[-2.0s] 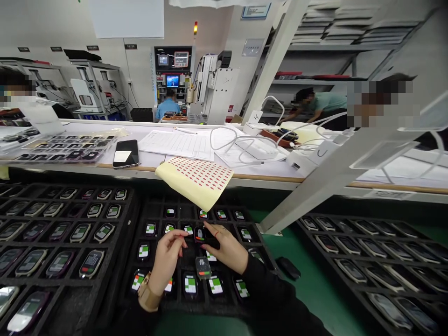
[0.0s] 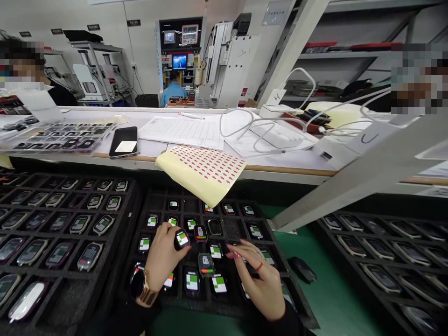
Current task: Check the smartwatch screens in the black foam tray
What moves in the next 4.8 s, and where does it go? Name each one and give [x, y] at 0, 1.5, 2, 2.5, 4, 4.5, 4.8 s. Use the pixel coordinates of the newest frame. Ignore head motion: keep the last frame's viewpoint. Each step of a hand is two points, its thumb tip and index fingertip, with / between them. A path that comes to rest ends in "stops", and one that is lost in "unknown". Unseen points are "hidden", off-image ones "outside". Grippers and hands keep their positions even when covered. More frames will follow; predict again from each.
smartwatch with dark screen and red-green bar: [206, 263] [206, 263] [206, 265] [185, 249] [184, 238] [182, 233] [183, 232]
smartwatch with green-white screen: [182, 239] hidden [167, 245] hidden hidden hidden hidden
left hand: [186, 244]/[181, 229] [186, 239]/[190, 233] [208, 283]/[207, 254] [186, 256]/[187, 240] [185, 243]/[182, 231] [182, 241]/[180, 221] [182, 240]/[180, 222]
right hand: [238, 255]/[229, 248] [235, 256]/[227, 246] [224, 260]/[218, 257] [228, 257]/[226, 267] [233, 257]/[231, 270] stops

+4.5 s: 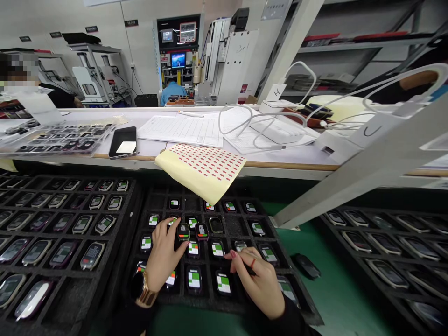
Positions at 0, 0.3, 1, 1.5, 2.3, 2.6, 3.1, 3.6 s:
left hand: [184, 239]/[181, 219] [183, 238]/[181, 221] [185, 241]/[180, 228] [184, 238]/[173, 212] [182, 239]/[180, 221] stops

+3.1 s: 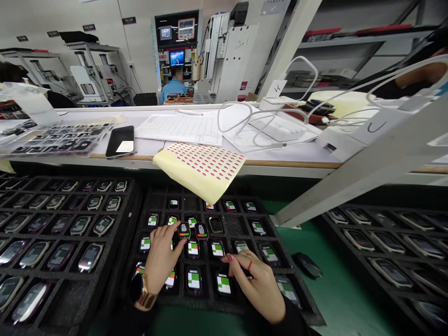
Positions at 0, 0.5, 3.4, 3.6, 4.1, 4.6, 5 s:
left hand: [182, 238]/[180, 223] [182, 238]/[181, 223] [181, 240]/[181, 226] [181, 239]/[181, 226] [179, 234]/[180, 224] [165, 232]/[169, 224] [166, 232]/[169, 224]

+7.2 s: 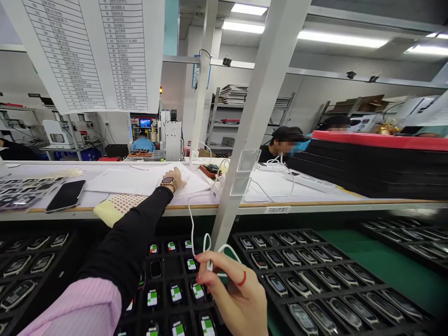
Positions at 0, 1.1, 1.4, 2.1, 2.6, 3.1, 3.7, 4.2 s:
white charging cable: [203, 242] [187, 247] [183, 250] [185, 257] [192, 255] [185, 252] [176, 251] [185, 253]
white power bank: [181, 175] [153, 312] [146, 322] outside outside outside outside outside
left hand: [185, 182]/[178, 173] outside/[160, 280] outside/[154, 289] outside/[166, 331] outside outside outside outside
right hand: [203, 267]/[196, 261] [181, 293]/[166, 300] [178, 297]/[157, 306] [171, 314]/[161, 330] [166, 307]/[161, 326] [158, 309]/[152, 327] [155, 276]/[144, 279] outside/[122, 328]

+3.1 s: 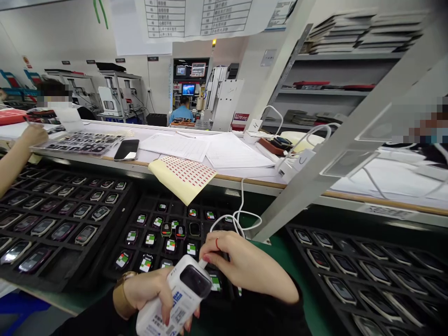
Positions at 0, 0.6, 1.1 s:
left hand: [171, 325]/[196, 314] [168, 309]/[195, 294] [171, 295]/[196, 308]
right hand: [207, 255]/[203, 265] [214, 228]/[203, 227] [198, 324]/[177, 256]

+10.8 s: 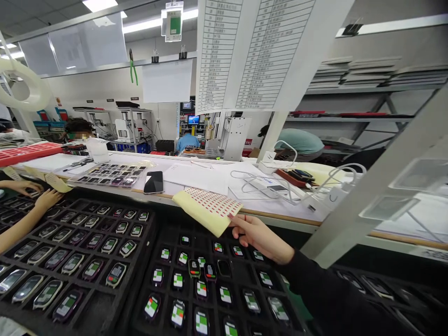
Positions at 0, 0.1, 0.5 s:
yellow sheet of red stickers: [209, 208] [209, 209] [222, 212]
right hand: [227, 217]/[228, 222] [229, 213]/[231, 217] [241, 209]/[239, 212]

